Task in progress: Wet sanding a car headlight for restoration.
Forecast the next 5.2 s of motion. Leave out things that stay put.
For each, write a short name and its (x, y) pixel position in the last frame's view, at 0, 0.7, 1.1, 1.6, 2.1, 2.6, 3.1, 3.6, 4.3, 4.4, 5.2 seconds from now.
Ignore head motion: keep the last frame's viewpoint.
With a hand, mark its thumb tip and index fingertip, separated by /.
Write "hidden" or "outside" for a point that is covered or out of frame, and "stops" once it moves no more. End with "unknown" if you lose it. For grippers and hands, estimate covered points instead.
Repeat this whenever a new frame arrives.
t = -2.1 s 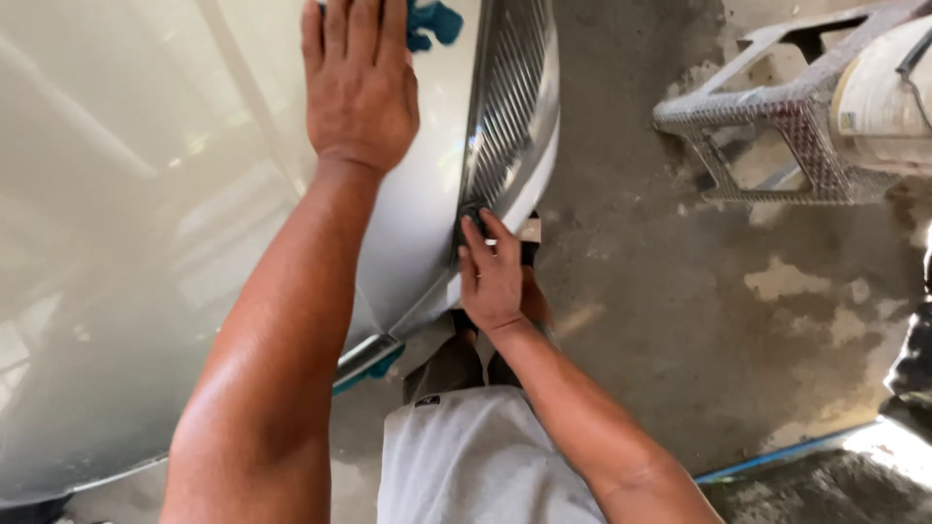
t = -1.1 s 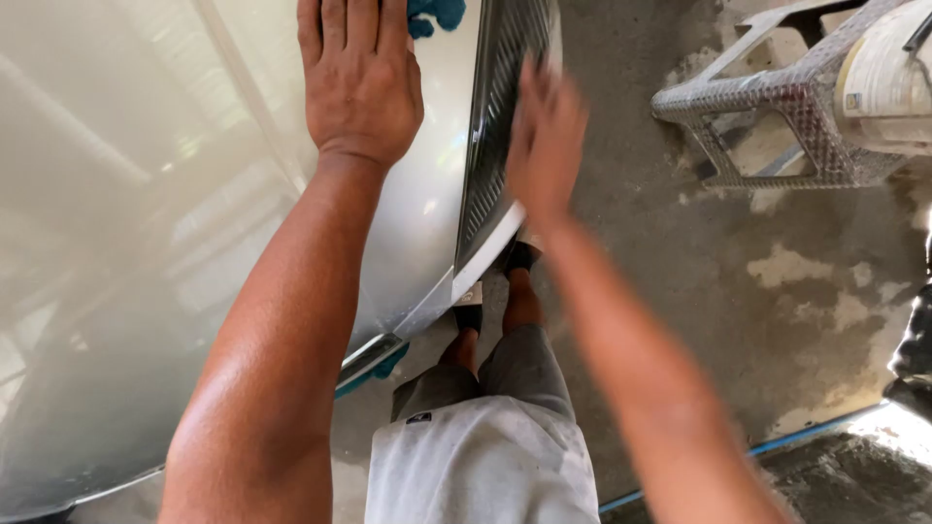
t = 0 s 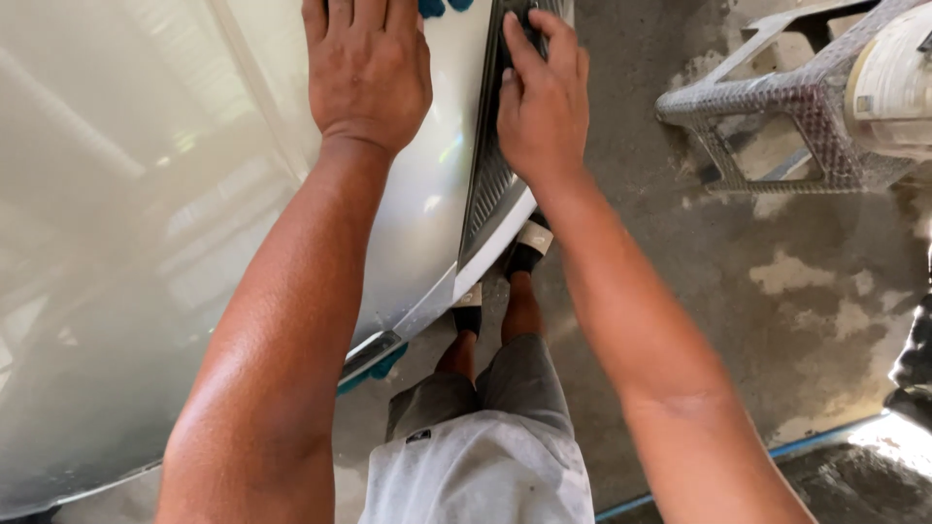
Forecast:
teal cloth: hidden (440, 0) outside outside outside outside outside outside (557, 118) (557, 121) (557, 145)
dark folded sandpaper: (521, 29) (533, 10) (499, 194) (489, 205) (519, 55) (525, 23) outside (535, 112) (573, 231) (619, 223) (638, 255)
right hand: (510, 88)/(508, 29) (518, 76)/(517, 19) (492, 216)/(493, 178) (486, 229)/(484, 191) (512, 92)/(503, 35) outside (516, 46)/outside (536, 131)/(526, 85) (573, 215)/(569, 190) (619, 211)/(619, 186) (638, 249)/(633, 224)

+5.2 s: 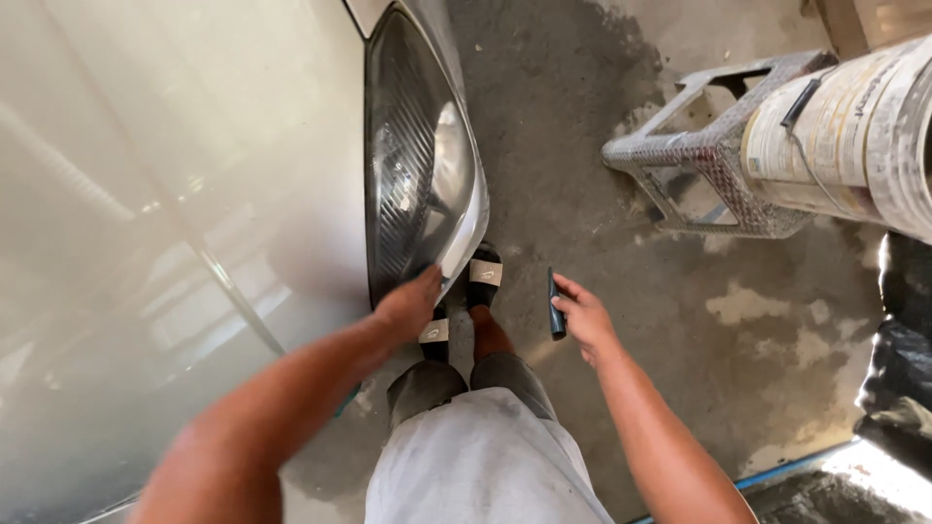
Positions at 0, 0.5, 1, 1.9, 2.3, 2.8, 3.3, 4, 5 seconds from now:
teal cloth: (464, 216) (469, 224) (409, 179) (294, 114) (286, 105) stops
dark folded sandpaper: (556, 304) (543, 301) (506, 319) (408, 123) (403, 234) (398, 254) (404, 186) (396, 216) (390, 183)
left hand: (424, 301)/(433, 276) (431, 274)/(456, 238) (372, 223)/(392, 194) (281, 156)/(269, 109) stops
right hand: (555, 299)/(553, 276) (542, 297)/(539, 274) (504, 310)/(506, 285) (412, 172)/(400, 127) (401, 257)/(388, 222) (402, 268)/(390, 232) (406, 216)/(386, 173) (394, 237)/(376, 193) (388, 218)/(368, 169)

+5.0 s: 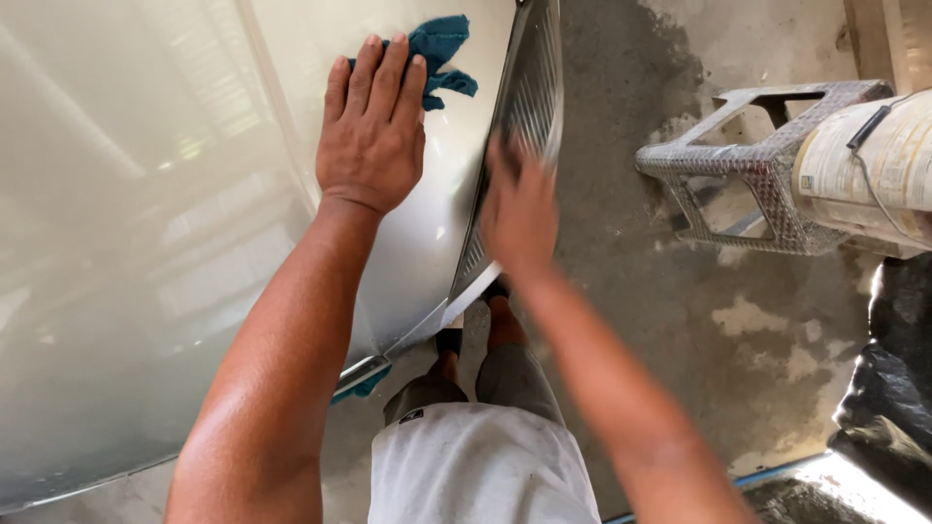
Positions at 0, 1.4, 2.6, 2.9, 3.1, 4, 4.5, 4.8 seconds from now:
dark folded sandpaper: (510, 151) (559, 160) (533, 194) (556, 120) (548, 87) (497, 167) (482, 236) (533, 39)
right hand: (497, 188)/(493, 135) (565, 163)/(566, 125) (532, 200)/(545, 160) (559, 145)/(560, 98) (537, 133)/(551, 79) (464, 200)/(507, 148) (447, 278)/(481, 223) (495, 104)/(536, 46)

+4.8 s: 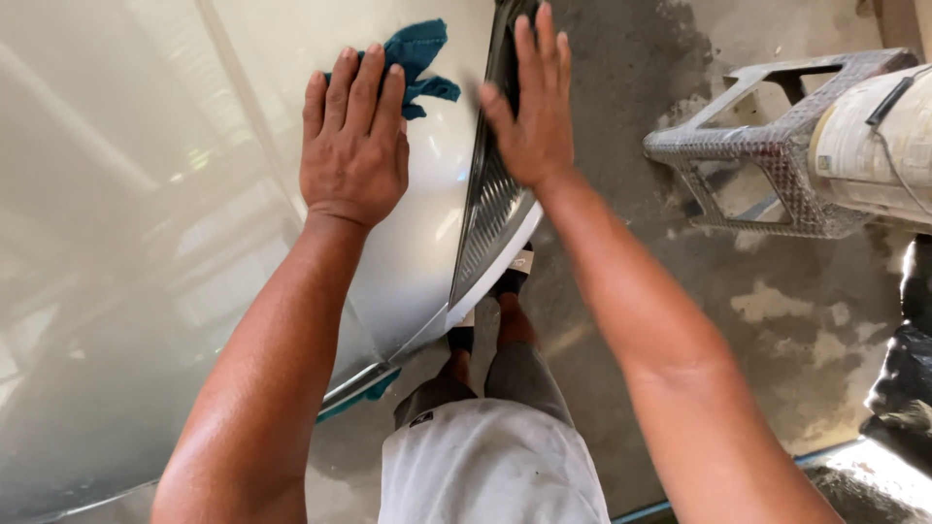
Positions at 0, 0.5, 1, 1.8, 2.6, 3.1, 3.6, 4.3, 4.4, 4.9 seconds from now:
teal cloth: (414, 65) (417, 59) (415, 60) (455, 70) (504, 162) (525, 202) (482, 164) (393, 86) stops
dark folded sandpaper: (518, 36) (511, 80) (495, 173) (526, 226) (617, 280) (612, 286) (598, 294) (545, 195) (509, 171) (522, 135)
left hand: (397, 121)/(395, 64) (397, 121)/(395, 62) (399, 123)/(396, 67) (444, 150)/(446, 95) (551, 176)/(549, 142) (496, 222)/(516, 183) (471, 301)/(491, 271) (373, 129)/(369, 78) (372, 132)/(367, 77) (375, 140)/(365, 85)
right hand: (483, 106)/(522, 44) (475, 135)/(506, 74) (471, 207)/(498, 152) (532, 225)/(541, 196) (623, 283)/(623, 256) (614, 288)/(613, 262) (600, 296)/(600, 267) (527, 216)/(547, 177) (489, 208)/(520, 165) (475, 168)/(522, 120)

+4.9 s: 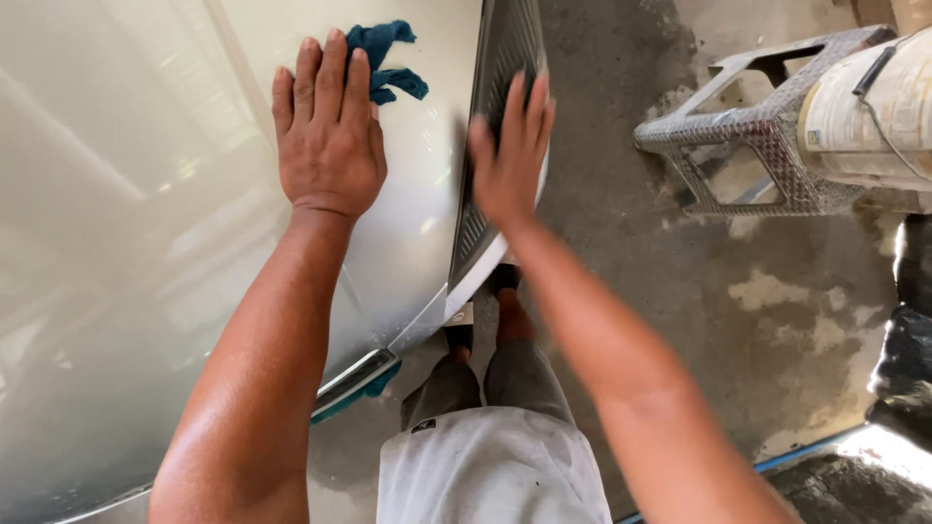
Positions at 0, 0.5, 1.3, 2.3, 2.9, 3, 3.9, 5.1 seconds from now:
dark folded sandpaper: (515, 105) (497, 170) (505, 90) (497, 69) (499, 52) (499, 17) hidden hidden
right hand: (469, 141)/(514, 90) (459, 189)/(509, 144) (458, 137)/(499, 74) (456, 125)/(492, 55) (463, 103)/(497, 39) (467, 52)/outside (541, 150)/(533, 147) (501, 206)/(521, 196)

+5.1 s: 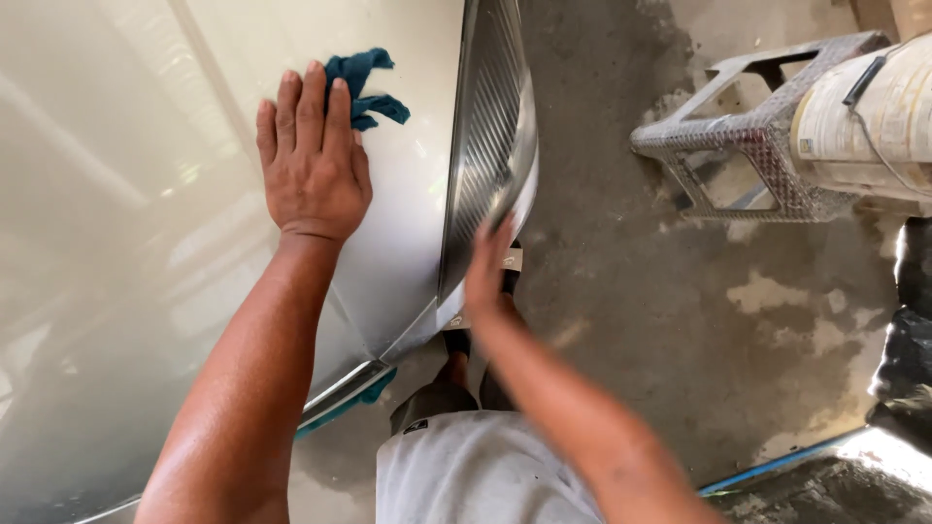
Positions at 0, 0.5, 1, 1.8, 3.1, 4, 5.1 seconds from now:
teal cloth: (361, 86) (357, 92) (359, 86) (357, 90) hidden (532, 168) (480, 394)
dark folded sandpaper: hidden (476, 192) (518, 110) (465, 192) (610, 256) (595, 260) (558, 401)
left hand: (350, 131)/(338, 75) (351, 137)/(336, 81) (350, 133)/(337, 76) (348, 136)/(335, 81) (537, 112)/(527, 83) (489, 222)/(521, 187) (465, 402)/(478, 368)
right hand: (489, 219)/(511, 208) (445, 215)/(494, 168) (484, 132)/(530, 96) (432, 227)/(460, 168) (618, 259)/(620, 230) (602, 264)/(600, 232) (577, 412)/(566, 373)

